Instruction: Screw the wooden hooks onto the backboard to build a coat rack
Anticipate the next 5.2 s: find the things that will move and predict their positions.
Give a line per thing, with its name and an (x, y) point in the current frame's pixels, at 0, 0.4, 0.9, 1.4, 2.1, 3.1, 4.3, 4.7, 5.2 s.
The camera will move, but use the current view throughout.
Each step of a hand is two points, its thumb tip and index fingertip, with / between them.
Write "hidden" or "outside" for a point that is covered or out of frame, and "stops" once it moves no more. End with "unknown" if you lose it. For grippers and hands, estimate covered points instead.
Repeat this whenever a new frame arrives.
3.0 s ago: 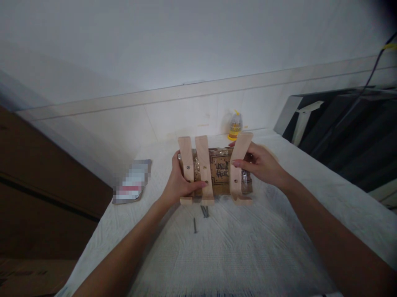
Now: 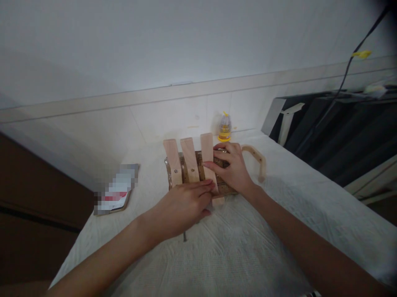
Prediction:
left hand: (210, 210)/(215, 201) (214, 202)/(216, 195) (215, 202)/(213, 195) (217, 206)/(216, 194) (187, 168)/(157, 136) (186, 180)/(189, 168) (185, 188)/(207, 194) (186, 186)/(210, 191) (186, 189)/(207, 190)
right hand: (202, 163)/(204, 157) (201, 163)/(203, 156) (206, 159)/(204, 155) (205, 162)/(206, 156) (205, 163)/(206, 157) (204, 162)/(205, 156) (205, 161)/(205, 156) (205, 161)/(205, 155) (212, 157)/(207, 149)

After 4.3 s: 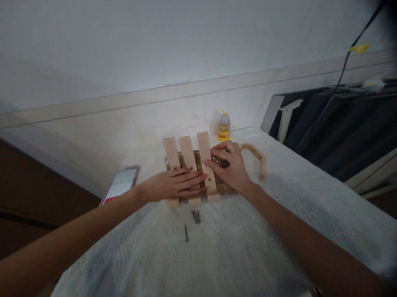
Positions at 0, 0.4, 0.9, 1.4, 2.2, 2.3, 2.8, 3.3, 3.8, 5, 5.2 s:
tape-wrapped brown backboard with two wooden hooks: (202, 173) (201, 173) (201, 173) (201, 173) (195, 169) stops
curved wooden hook: (207, 167) (207, 167) (206, 168) (207, 168) (200, 163) (200, 163) (200, 164) (201, 166) (201, 166) (200, 162) (200, 162)
dark metal screw: (198, 216) (198, 216) (198, 216) (198, 216) (198, 216) (199, 215) (198, 227) (206, 162) (204, 163) (201, 159) (201, 159)
left hand: (185, 188)/(207, 194) (187, 187)/(211, 190) (187, 189)/(208, 189) (186, 187)/(204, 185) (181, 186)/(201, 182) (180, 185)/(201, 181) (184, 187)/(201, 181) (184, 186)/(200, 183) stops
right hand: (205, 161)/(205, 155) (205, 161)/(205, 155) (212, 156)/(207, 148) (210, 157)/(206, 152) (204, 228)/(202, 231) (202, 228)/(202, 233) (209, 236)/(206, 243) (209, 160)/(209, 162) (205, 163)/(204, 166) (204, 160)/(201, 164) (204, 159)/(201, 165)

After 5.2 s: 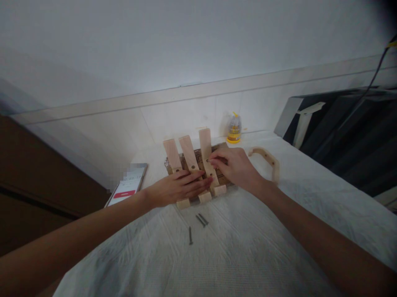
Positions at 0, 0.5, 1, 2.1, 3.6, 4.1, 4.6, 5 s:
dark metal screw: (203, 219) (203, 219) (203, 219) (203, 219) (215, 174) (214, 174) (212, 173) (212, 178)
right hand: (213, 160)/(209, 166) (205, 164)/(205, 150) (206, 163)/(205, 150) (222, 173)/(218, 179) (218, 173)/(221, 178) (218, 174)/(218, 178) (213, 175)/(217, 178) (228, 151)/(229, 146)

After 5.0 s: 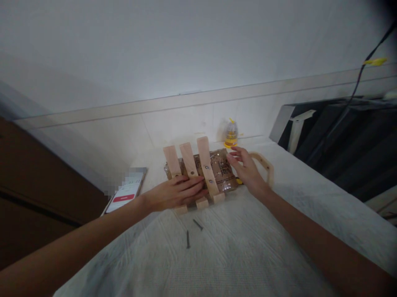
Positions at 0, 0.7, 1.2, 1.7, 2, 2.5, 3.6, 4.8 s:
yellow and black screwdriver: (239, 181) (238, 181) (238, 181) (257, 151) (227, 180) (227, 176) (223, 181) (219, 184)
left hand: (190, 193)/(207, 193) (191, 184)/(180, 171) (195, 184)/(189, 176) (194, 184)/(186, 176) (193, 184)/(183, 177) (193, 184)/(184, 178) stops
right hand: (225, 156)/(226, 151) (220, 164)/(221, 157) (239, 185)/(235, 182) (271, 159)/(276, 149) (239, 188)/(233, 187) (242, 187)/(236, 188) (242, 203)/(232, 188) (242, 203)/(244, 189)

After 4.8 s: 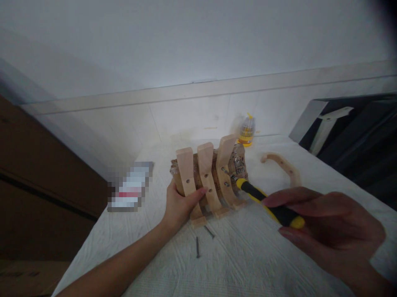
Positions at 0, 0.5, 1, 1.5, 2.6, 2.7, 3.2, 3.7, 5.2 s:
yellow and black screwdriver: (264, 200) (259, 197) (255, 205) (258, 203) (260, 205) (262, 203) (263, 196) (270, 195) (271, 187)
right hand: (279, 221)/(292, 208) (281, 221)/(269, 205) (267, 235)/(267, 224) (281, 229)/(270, 215) (269, 233)/(280, 217) (272, 230)/(290, 217) (294, 222)/(278, 205) (292, 218)/(300, 198) (307, 204)/(294, 193)

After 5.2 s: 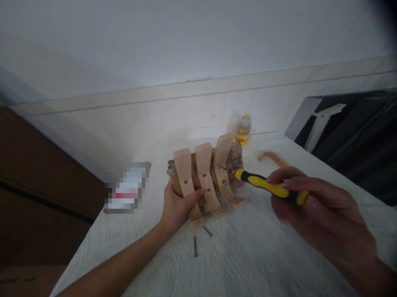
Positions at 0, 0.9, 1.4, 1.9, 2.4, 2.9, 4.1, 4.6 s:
dark metal screw: (221, 167) (222, 168) (223, 169) (223, 168) (223, 168) (223, 168) (228, 170) (232, 171)
yellow and black screwdriver: (265, 185) (261, 193) (265, 196) (259, 196) (259, 197) (262, 196) (267, 200) (271, 200)
right hand: (300, 201)/(287, 190) (297, 215)/(277, 206) (285, 221)/(297, 201) (286, 226)/(276, 208) (271, 230)/(271, 205) (273, 220)/(274, 210) (273, 228)/(281, 209) (295, 237)/(270, 209)

